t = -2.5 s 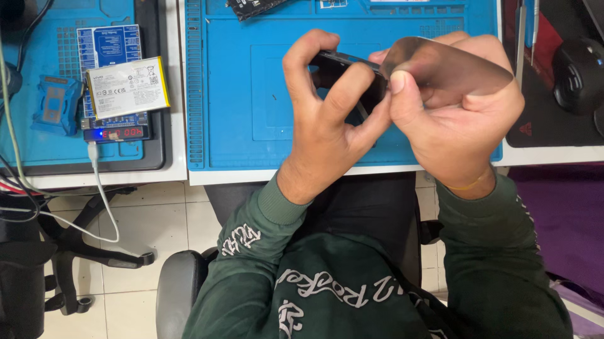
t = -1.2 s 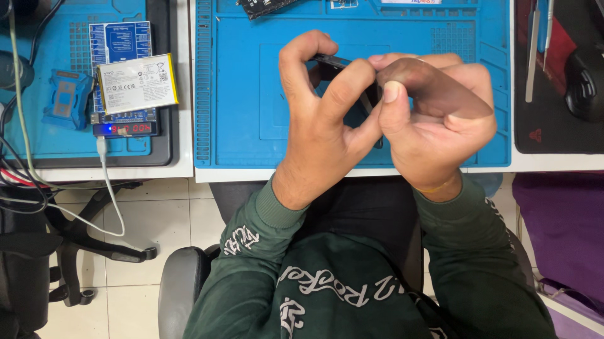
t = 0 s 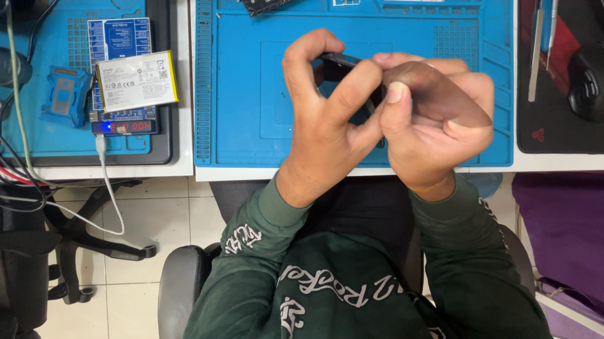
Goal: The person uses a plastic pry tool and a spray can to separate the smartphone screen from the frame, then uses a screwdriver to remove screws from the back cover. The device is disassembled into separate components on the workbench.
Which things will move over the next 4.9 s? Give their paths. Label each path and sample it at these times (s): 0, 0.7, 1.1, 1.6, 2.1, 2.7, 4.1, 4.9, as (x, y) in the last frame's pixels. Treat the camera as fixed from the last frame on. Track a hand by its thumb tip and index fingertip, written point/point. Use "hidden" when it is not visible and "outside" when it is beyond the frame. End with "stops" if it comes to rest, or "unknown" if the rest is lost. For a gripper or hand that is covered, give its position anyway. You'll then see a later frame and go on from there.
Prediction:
black smartphone with orange flex cable: (347, 79) (342, 79) (338, 82) (345, 87) (340, 91) (328, 116) (383, 102) (395, 105)
thin translucent plastic pry card: (438, 92) (432, 95) (425, 106) (434, 107) (397, 130) (361, 181) (434, 167) (480, 142)
left hand: (400, 93)/(379, 68) (397, 96)/(369, 71) (392, 99)/(367, 72) (387, 97)/(363, 66) (386, 108)/(351, 79) (364, 128)/(333, 118) (415, 113)/(410, 106) (430, 129)/(377, 113)
right hand: (391, 82)/(410, 72) (386, 85)/(411, 78) (377, 95)/(402, 85) (390, 91)/(419, 83) (367, 112)/(398, 106) (351, 150)/(370, 156) (413, 149)/(431, 131) (443, 125)/(466, 115)

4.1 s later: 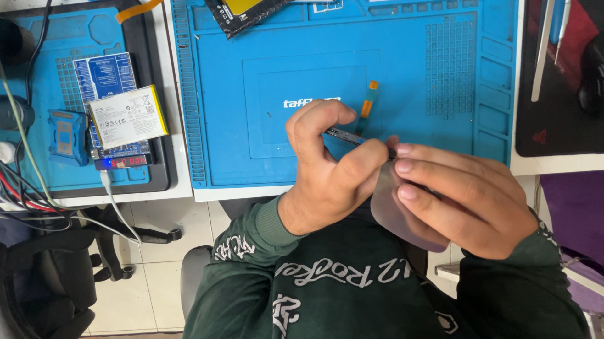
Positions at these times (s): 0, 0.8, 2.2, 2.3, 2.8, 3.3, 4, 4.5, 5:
black smartphone with orange flex cable: (357, 140) (370, 140) (356, 176) (356, 174) (334, 119) (319, 107) (317, 96) (331, 106) (338, 107)
thin translucent plastic pry card: (402, 213) (450, 184) (408, 251) (403, 257) (381, 190) (398, 134) (412, 78) (407, 76) (388, 134)
left hand: (395, 141)/(383, 145) (410, 155)/(353, 148) (394, 182)/(364, 195) (398, 168)/(357, 189) (377, 138)/(340, 123) (368, 112)/(308, 95) (365, 103)/(332, 95) (364, 97)/(322, 82) (367, 105)/(325, 95)
right hand: (386, 189)/(397, 180) (417, 162)/(436, 158) (404, 205)/(411, 205) (381, 222)/(398, 222) (370, 168)/(383, 169) (363, 117)/(388, 110) (373, 94)/(395, 84) (367, 91)/(392, 81) (365, 117)/(379, 112)

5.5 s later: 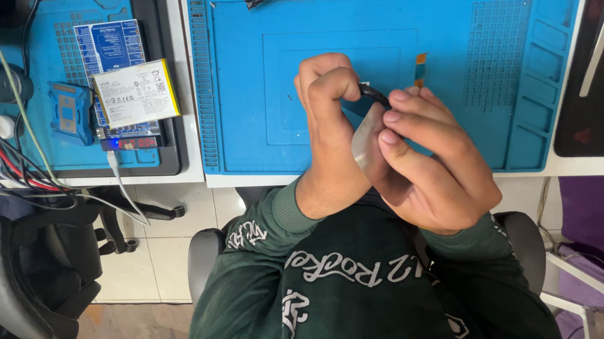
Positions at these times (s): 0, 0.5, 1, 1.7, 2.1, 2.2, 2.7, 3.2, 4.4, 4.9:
black smartphone with orange flex cable: (368, 99) (371, 100) (370, 106) (371, 112) (372, 115) (371, 117) (369, 115) (374, 107) (402, 114) (389, 109)
thin translucent plastic pry card: (371, 149) (371, 154) (428, 132) (449, 97) (431, 139) (429, 149) (387, 169) (446, 119) hidden hidden
left hand: (377, 106)/(356, 93) (379, 107)/(360, 97) (404, 110)/(357, 89) (411, 123)/(358, 91) (407, 125)/(356, 96) (408, 130)/(358, 99) (387, 115)/(359, 102) (400, 120)/(353, 85) (361, 82)/(346, 76) (337, 70)/(326, 72)
right hand: (368, 129)/(385, 133) (369, 132)/(383, 136) (391, 103)/(413, 108) (402, 105)/(425, 100) (390, 116)/(416, 116) (388, 118)/(415, 123) (367, 130)/(390, 133) (410, 112)/(434, 110) unknown

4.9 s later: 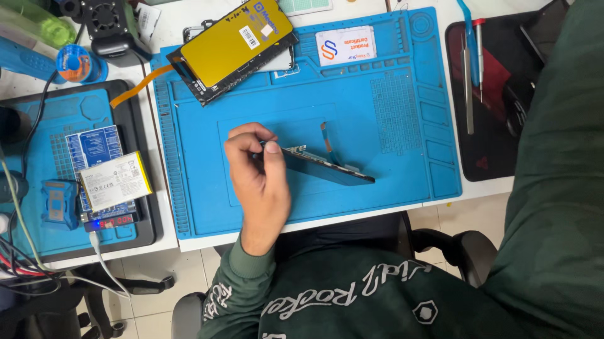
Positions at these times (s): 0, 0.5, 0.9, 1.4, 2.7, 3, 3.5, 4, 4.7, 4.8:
black smartphone with orange flex cable: (316, 167) (311, 165) (299, 164) (291, 164) (301, 166) (297, 163) (288, 164) (284, 169) (279, 171) (279, 171)
thin translucent plastic pry card: hidden hidden (330, 144) (313, 171) (338, 193) (312, 197) (310, 196) stops
left hand: (271, 143)/(262, 146) (275, 139)/(263, 147) (275, 137)/(263, 148) (276, 137)/(264, 147) (277, 147)/(268, 157) (280, 152)/(269, 161) (268, 168)/(268, 164) (277, 181)/(274, 170) (273, 184)/(272, 172) (271, 183)/(272, 174)

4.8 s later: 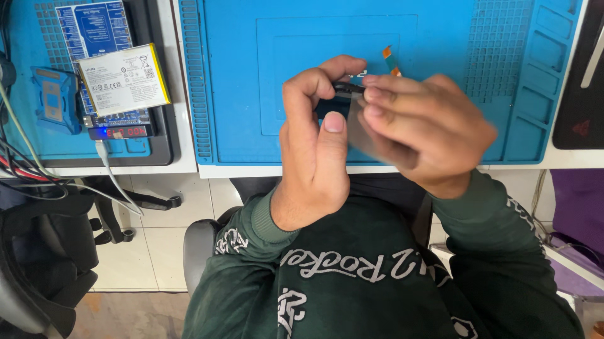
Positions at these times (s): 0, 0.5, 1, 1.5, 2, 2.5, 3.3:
black smartphone with orange flex cable: (343, 96) (350, 103) (356, 112) (358, 108) (368, 120) (368, 124) (379, 130)
thin translucent plastic pry card: (374, 137) (409, 130) (415, 135) (389, 158) (436, 128) (437, 137) (436, 170)
left hand: (334, 111)/(332, 99) (336, 111)/(334, 105) (339, 115)/(335, 117) (340, 108)/(336, 110) (352, 116)/(346, 111) (357, 121)/(351, 117) (365, 123)/(358, 119)
right hand: (357, 109)/(371, 107) (365, 104)/(386, 99) (371, 114)/(392, 108) (366, 129)/(384, 125) (392, 122)/(406, 116) (390, 132)/(401, 118) (393, 138)/(401, 131)

